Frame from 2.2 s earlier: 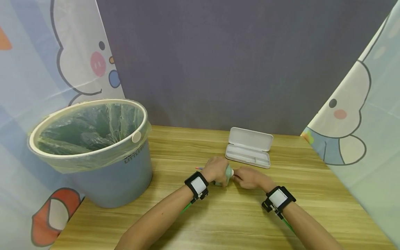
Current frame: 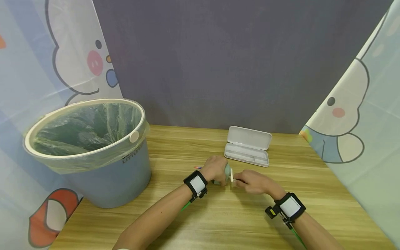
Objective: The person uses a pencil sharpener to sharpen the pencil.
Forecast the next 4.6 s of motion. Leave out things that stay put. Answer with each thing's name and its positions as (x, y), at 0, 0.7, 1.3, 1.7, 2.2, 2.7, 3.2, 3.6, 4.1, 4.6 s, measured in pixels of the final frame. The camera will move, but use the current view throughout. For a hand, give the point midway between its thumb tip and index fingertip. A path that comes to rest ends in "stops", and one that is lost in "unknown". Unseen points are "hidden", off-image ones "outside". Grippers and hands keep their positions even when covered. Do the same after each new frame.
right hand: (237, 188) (239, 184) (239, 178) (239, 175) (239, 172) (238, 169) (238, 168) (237, 168) (235, 170) (235, 174)

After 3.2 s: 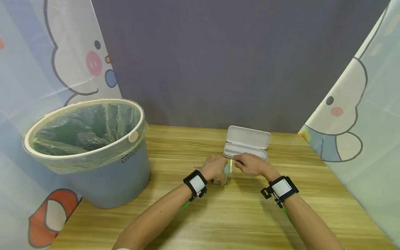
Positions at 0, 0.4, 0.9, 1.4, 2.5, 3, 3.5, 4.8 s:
right hand: (237, 167) (236, 168) (234, 169) (234, 174) (233, 185) (234, 188) (235, 189) (237, 187)

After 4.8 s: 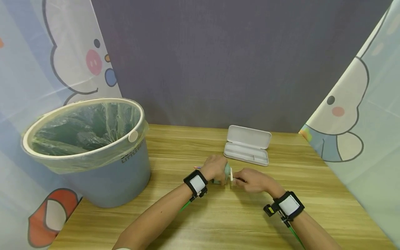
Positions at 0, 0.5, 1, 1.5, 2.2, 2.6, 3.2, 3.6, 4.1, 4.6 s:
right hand: (238, 187) (238, 185) (239, 180) (239, 176) (238, 168) (237, 167) (236, 166) (235, 168) (235, 170) (234, 172)

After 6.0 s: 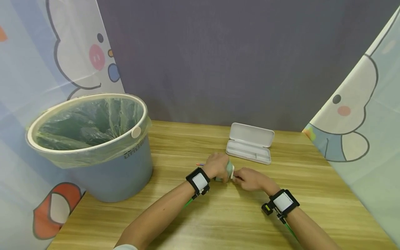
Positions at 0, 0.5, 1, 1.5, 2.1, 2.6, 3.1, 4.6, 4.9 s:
right hand: (236, 185) (237, 186) (238, 186) (239, 185) (241, 179) (241, 174) (241, 169) (237, 169) (236, 173)

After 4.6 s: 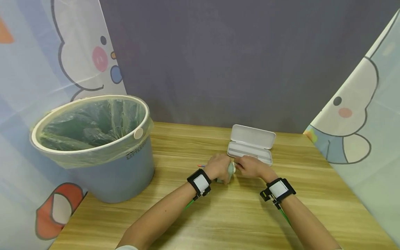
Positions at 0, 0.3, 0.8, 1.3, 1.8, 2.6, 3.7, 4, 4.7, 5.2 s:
right hand: (238, 170) (237, 174) (237, 178) (236, 183) (236, 185) (239, 187) (243, 173) (242, 171) (241, 167) (239, 166)

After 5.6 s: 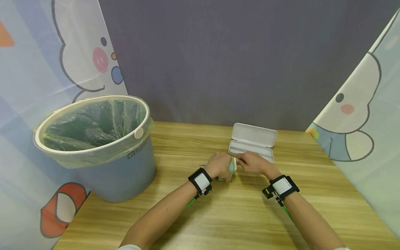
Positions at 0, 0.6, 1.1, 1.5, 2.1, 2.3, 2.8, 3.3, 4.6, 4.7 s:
left hand: (228, 178) (229, 180) (228, 180) (228, 180) (232, 178) (234, 172) (221, 163) (211, 168) (207, 168) (207, 169)
right hand: (239, 165) (238, 169) (238, 178) (238, 183) (242, 177) (246, 171) (237, 162) (220, 166) stops

